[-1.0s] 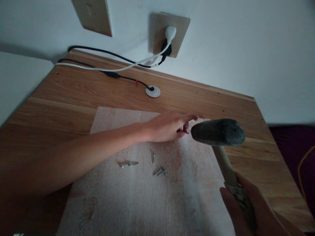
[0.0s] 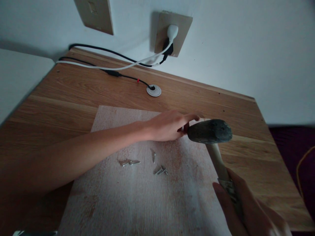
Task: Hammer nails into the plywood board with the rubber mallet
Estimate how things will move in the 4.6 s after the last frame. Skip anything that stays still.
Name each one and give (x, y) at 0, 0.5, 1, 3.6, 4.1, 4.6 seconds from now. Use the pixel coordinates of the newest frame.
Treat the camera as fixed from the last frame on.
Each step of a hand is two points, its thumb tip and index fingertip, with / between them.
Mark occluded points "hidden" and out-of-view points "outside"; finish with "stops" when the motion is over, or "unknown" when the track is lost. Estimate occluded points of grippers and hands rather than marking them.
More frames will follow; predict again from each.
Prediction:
rubber mallet with wooden handle: (216, 155) (215, 155) (214, 155) hidden hidden (230, 150)
left hand: (184, 130)/(199, 124) (182, 130)/(196, 129) (182, 129)/(197, 128) (183, 131)/(200, 123) (184, 131)/(204, 113) (182, 130)/(206, 114)
right hand: (224, 191)/(217, 168) (227, 200)/(208, 183) (221, 194)/(209, 181) unknown

